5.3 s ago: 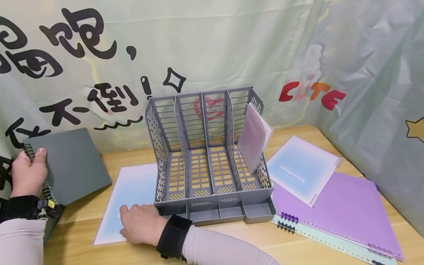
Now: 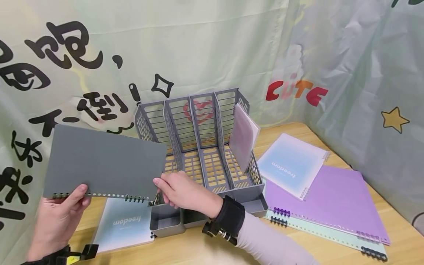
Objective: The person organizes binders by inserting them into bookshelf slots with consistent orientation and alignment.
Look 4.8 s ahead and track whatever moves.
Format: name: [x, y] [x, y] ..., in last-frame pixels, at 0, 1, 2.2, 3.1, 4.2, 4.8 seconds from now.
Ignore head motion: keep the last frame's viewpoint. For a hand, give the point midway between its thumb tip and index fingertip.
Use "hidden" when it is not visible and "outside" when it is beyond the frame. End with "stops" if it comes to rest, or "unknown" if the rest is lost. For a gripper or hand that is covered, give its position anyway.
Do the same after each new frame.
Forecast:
dark gray-green ring binder notebook: [105, 163] [123, 171] [137, 189] [143, 189] [157, 178] [166, 170]
left hand: [82, 181] [103, 186] [117, 196] [123, 194] [126, 180] [129, 176]
right hand: [159, 189] [165, 171] [173, 179] [169, 177] [175, 172] [181, 167]

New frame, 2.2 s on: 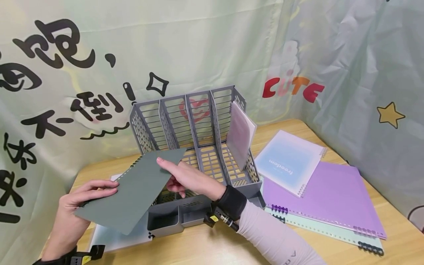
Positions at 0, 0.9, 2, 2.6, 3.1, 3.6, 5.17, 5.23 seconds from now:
dark gray-green ring binder notebook: [132, 190] [138, 189] [153, 178] [161, 170] [174, 162] [186, 154] [222, 136] [224, 135]
left hand: [113, 197] [119, 195] [122, 180] [125, 177] [128, 171] [141, 168] [154, 175] [154, 175]
right hand: [169, 179] [165, 177] [171, 172] [177, 167] [188, 162] [197, 155] [233, 142] [235, 142]

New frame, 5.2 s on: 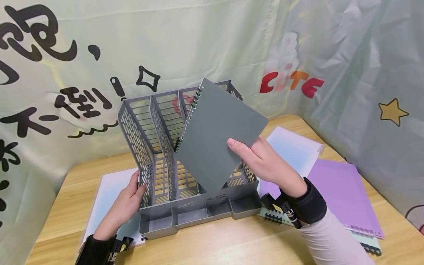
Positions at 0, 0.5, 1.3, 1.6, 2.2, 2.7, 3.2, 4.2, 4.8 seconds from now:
dark gray-green ring binder notebook: [219, 135] [237, 131] [262, 124] [262, 128] [252, 132] [242, 134] [236, 137] [227, 136] [229, 135]
right hand: [230, 143] [245, 137] [270, 136] [272, 134] [264, 141] [263, 151] [252, 150] [236, 147] [236, 145]

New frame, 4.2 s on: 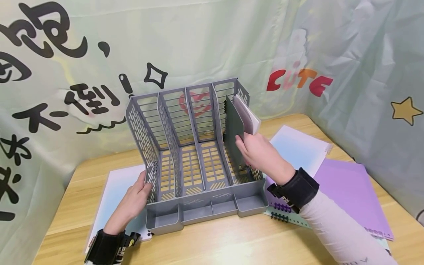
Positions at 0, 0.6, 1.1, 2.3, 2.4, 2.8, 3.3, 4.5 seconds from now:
right hand: [243, 145] [243, 143] [244, 141] [246, 151] [247, 151] [249, 149] [253, 150] [258, 148]

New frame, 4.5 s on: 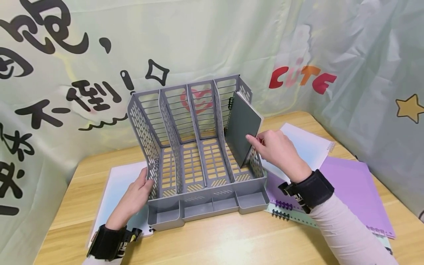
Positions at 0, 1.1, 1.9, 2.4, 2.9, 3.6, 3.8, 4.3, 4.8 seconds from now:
right hand: [260, 146] [259, 146] [258, 149] [260, 149] [273, 144] [292, 138] [291, 138] [293, 138] [298, 138]

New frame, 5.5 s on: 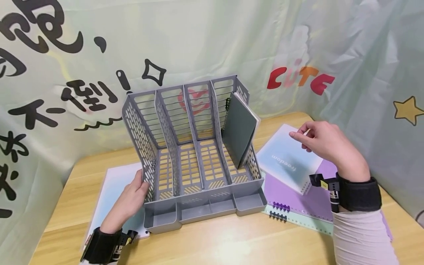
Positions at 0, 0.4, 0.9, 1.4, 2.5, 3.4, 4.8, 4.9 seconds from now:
left hand: [149, 172] [149, 174] [150, 173] [149, 170] [249, 208] [288, 222] [294, 217] [294, 217]
right hand: [299, 139] [301, 139] [303, 138] [307, 139] [317, 138] [313, 137] [314, 143] [315, 144]

